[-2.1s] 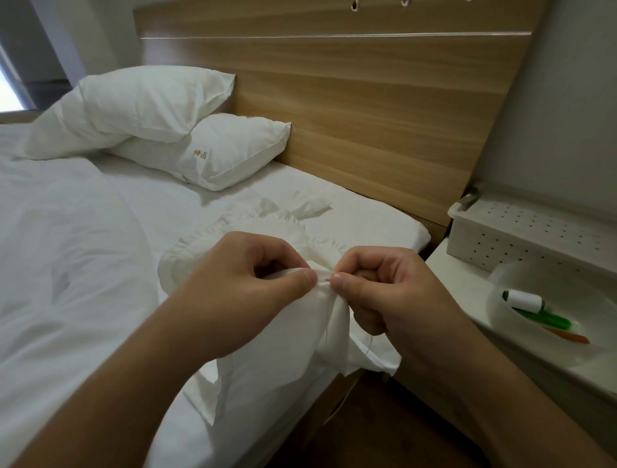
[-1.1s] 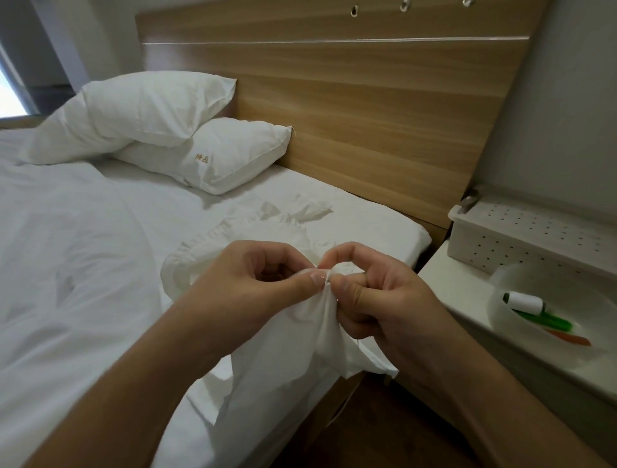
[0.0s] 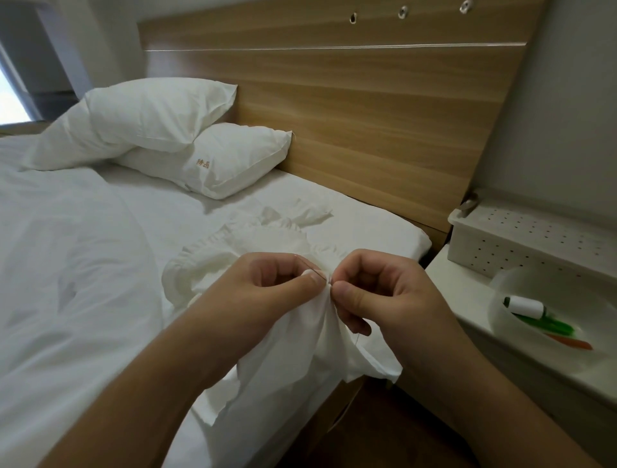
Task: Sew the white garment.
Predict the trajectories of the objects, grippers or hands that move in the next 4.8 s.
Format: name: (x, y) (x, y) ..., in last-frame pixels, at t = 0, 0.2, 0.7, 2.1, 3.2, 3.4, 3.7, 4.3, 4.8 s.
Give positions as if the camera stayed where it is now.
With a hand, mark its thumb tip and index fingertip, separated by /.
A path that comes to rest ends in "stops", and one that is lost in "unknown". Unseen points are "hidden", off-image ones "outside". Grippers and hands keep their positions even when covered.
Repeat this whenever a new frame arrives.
white ruffled garment: (287, 330) (286, 329) (288, 331) (296, 345) (293, 328) (293, 328) (292, 333) (288, 323) (287, 322)
sewing needle with white thread: (323, 277) (317, 271) (314, 272) (366, 255) (446, 229) hidden hidden hidden (368, 244)
left hand: (319, 276)/(330, 296) (313, 276)/(327, 294) (328, 276)/(329, 299) (337, 294)/(345, 308) (300, 277)/(318, 260) (302, 279)/(319, 259) (312, 282)/(326, 263) (312, 279)/(317, 288) (310, 275)/(325, 273)
right hand: (333, 287)/(334, 297) (337, 287)/(333, 292) (334, 287)/(328, 285) (361, 251)/(368, 264) (449, 240)/(444, 227) (392, 242)/(382, 229) (326, 284)/(322, 292) (345, 275)/(346, 284) (368, 258)/(359, 262)

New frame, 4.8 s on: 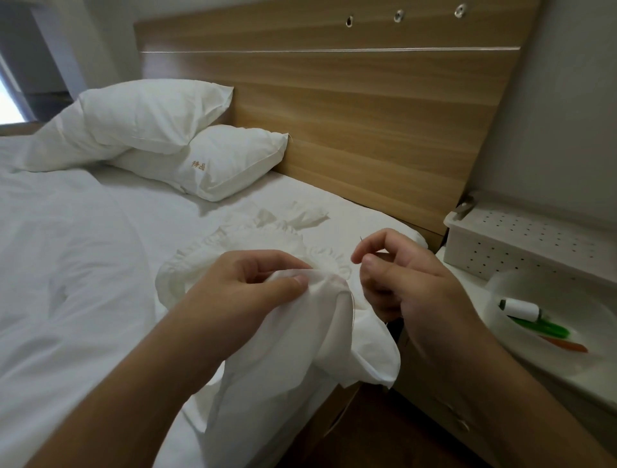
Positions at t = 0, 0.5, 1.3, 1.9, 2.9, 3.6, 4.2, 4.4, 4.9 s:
white ruffled garment: (281, 326) (281, 325) (281, 324) (293, 333) stops
sewing needle with white thread: (363, 247) (330, 280) (331, 282) (331, 286) (326, 287) (328, 290) (324, 291) (327, 288) (329, 291)
left hand: (305, 279)/(320, 277) (300, 280)/(320, 278) (304, 278)/(323, 277) (308, 280)/(325, 283) (308, 279)/(320, 290) stops
right hand: (363, 261)/(355, 265) (337, 283)/(337, 298) (338, 279)/(334, 264) (337, 283)/(340, 293) (330, 288)/(335, 301) (333, 289)/(337, 304) (329, 288)/(327, 299) (332, 290)/(334, 305) (333, 296)/(336, 304)

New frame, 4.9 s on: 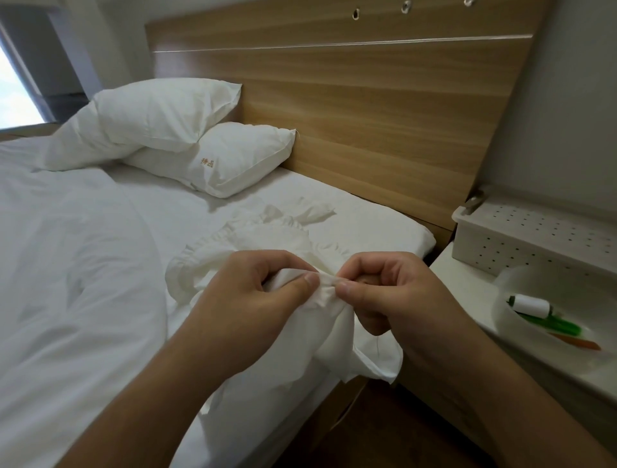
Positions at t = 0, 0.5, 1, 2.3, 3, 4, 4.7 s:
white ruffled garment: (294, 326) (298, 327) (298, 332) (320, 306) (319, 316) (317, 340) (324, 343)
sewing needle with white thread: (330, 285) (333, 285) (334, 288) (352, 252) (349, 266) (389, 233) (403, 274)
left hand: (313, 276)/(323, 283) (314, 275)/(323, 291) (325, 276)/(327, 300) (340, 249)/(348, 260) (350, 272)/(361, 286) (344, 281)/(348, 294) (340, 277)/(346, 289)
right hand: (334, 290)/(337, 298) (340, 293)/(338, 300) (339, 297)/(343, 308) (377, 251)/(357, 265) (367, 259)/(359, 280) (386, 240)/(374, 243) (393, 274)/(403, 282)

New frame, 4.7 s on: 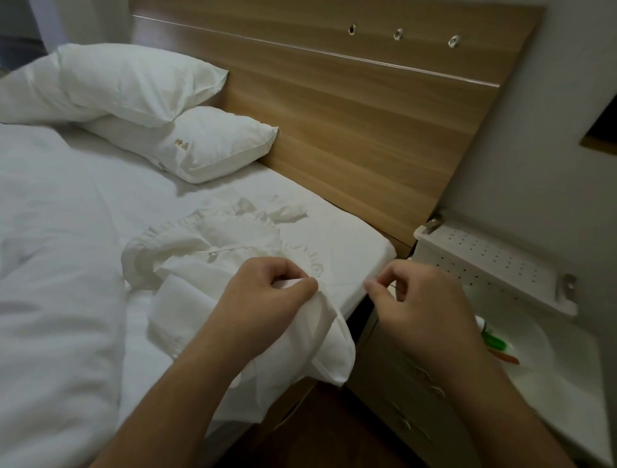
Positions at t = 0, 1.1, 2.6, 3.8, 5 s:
white ruffled garment: (287, 340) (291, 339) (278, 330) (281, 333) (276, 322)
sewing needle with white thread: (369, 281) hidden hidden (356, 286) (329, 286)
left hand: (310, 277)/(315, 289) (332, 288)/(338, 294) (307, 280)/(317, 278) (332, 293)/(328, 293) (308, 278)/(318, 278)
right hand: (360, 280)/(368, 288) (341, 294)/(325, 269) (337, 283)/(338, 284) (329, 291)/(325, 298) (339, 292)/(343, 298)

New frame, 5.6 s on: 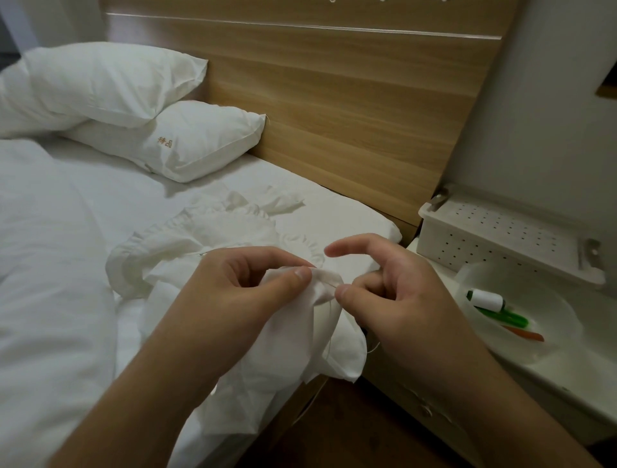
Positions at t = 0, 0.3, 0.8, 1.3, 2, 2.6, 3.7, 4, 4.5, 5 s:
white ruffled garment: (275, 328) (279, 331) (287, 335) (288, 335) (284, 336) (286, 334) (285, 328) (291, 333) (299, 337) (279, 323)
sewing needle with white thread: (329, 284) (331, 289) (330, 292) (327, 293) (330, 289) (325, 282) (328, 276) (316, 273) (322, 274) (402, 225)
left hand: (306, 271)/(321, 274) (309, 275)/(325, 278) (309, 278)/(318, 286) (309, 280)/(320, 288) (305, 273)/(315, 284) (313, 276)/(323, 289) (309, 267)/(325, 284) (316, 269)/(325, 286) (323, 283)/(332, 294) (298, 277)/(297, 290)
right hand: (339, 286)/(329, 257) (338, 289)/(328, 294) (337, 289)/(335, 298) (333, 289)/(331, 297) (337, 299)/(334, 301) (330, 285)/(327, 299) (338, 288)/(341, 294) (334, 280)/(332, 278) (333, 283)/(326, 284) (396, 227)/(396, 233)

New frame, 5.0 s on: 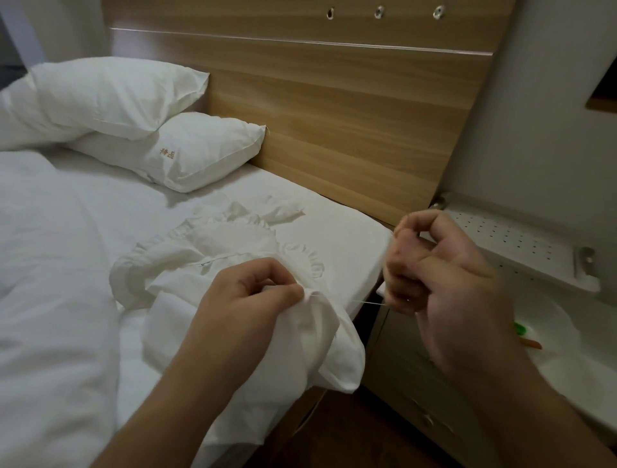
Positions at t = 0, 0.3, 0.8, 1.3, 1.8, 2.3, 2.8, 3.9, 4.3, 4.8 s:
white ruffled garment: (280, 333) (286, 337) (289, 336) (261, 319) (278, 331) (275, 336) (270, 334) stops
sewing needle with white thread: (397, 237) hidden hidden hidden hidden hidden hidden (332, 289) hidden hidden
left hand: (297, 288)/(297, 301) (303, 283)/(310, 290) (310, 279)/(317, 300) (268, 253)/(284, 251) (300, 271)/(316, 264) (308, 292)/(306, 292) (299, 289)/(309, 291) (301, 281)/(305, 299) (288, 270)/(305, 283) (302, 277)/(312, 286)
right hand: (392, 239)/(392, 245) (336, 291)/(351, 295) (411, 243)/(405, 272) (453, 243)/(438, 258) (314, 299)/(306, 294) (345, 285)/(330, 295) (320, 299)/(321, 304) (342, 285)/(340, 292) (341, 298)/(342, 324) (334, 284)/(334, 293)

